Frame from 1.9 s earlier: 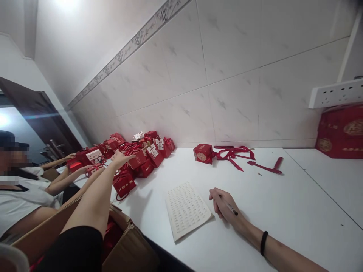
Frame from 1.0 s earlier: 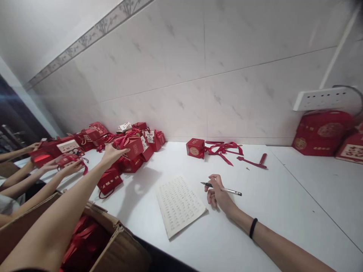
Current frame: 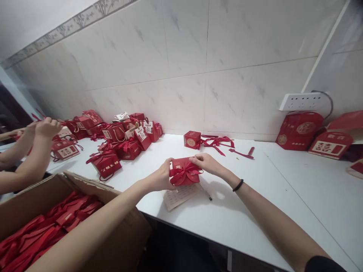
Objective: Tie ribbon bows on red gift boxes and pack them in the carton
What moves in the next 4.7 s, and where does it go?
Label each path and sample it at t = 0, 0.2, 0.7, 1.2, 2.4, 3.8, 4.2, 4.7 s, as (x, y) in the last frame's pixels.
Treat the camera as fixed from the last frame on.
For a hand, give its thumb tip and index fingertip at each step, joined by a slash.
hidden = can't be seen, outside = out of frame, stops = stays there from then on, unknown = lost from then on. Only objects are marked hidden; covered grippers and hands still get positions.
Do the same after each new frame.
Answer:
left hand: (178, 191)/(176, 160) (179, 172)/(177, 159) (181, 170)/(185, 168) (184, 178)/(183, 177) stops
right hand: (189, 159)/(201, 165) (191, 159)/(200, 167) (190, 169)/(196, 174) (193, 179)/(201, 183) (203, 186)/(212, 180) (181, 191)/(183, 198) (181, 194)/(185, 201) (179, 205)/(183, 213)

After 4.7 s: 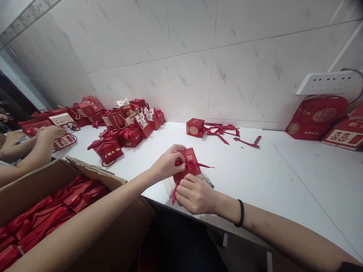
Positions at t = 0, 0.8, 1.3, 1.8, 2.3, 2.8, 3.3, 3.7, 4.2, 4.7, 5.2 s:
right hand: (179, 193)/(183, 199) (197, 160)/(198, 164) (195, 152)/(193, 156) (198, 157)/(193, 154) (198, 158)/(195, 157) (194, 162)/(192, 159) (192, 155)/(189, 154) (189, 159)/(189, 157) (191, 165)/(191, 163) (195, 161)/(195, 167) (191, 161)/(201, 163)

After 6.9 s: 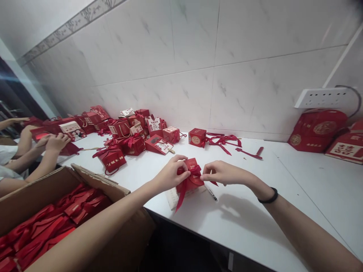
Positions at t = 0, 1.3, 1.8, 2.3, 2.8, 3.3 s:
left hand: (189, 172)/(186, 175) (191, 173)/(189, 175) (191, 174)/(188, 176) (188, 173)/(182, 173) (184, 168)/(175, 173) (179, 167)/(177, 163)
right hand: (201, 178)/(208, 181) (210, 188)/(218, 193) (212, 193)/(222, 198) (198, 171)/(208, 176) (199, 167)/(210, 173) (201, 167)/(211, 172)

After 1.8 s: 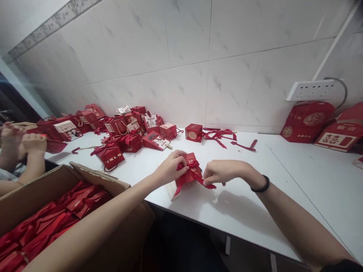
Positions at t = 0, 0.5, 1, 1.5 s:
left hand: (186, 170)/(184, 171) (184, 169)/(178, 169) (180, 164)/(172, 169) (175, 163)/(173, 160)
right hand: (206, 185)/(215, 190) (193, 166)/(203, 170) (194, 162)/(205, 167) (196, 163)/(206, 167)

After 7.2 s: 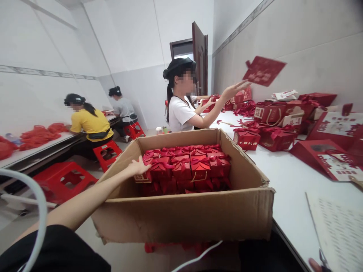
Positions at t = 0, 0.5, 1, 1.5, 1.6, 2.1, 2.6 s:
red gift box with ribbon bow: (144, 172) (153, 171) hidden hidden hidden hidden hidden

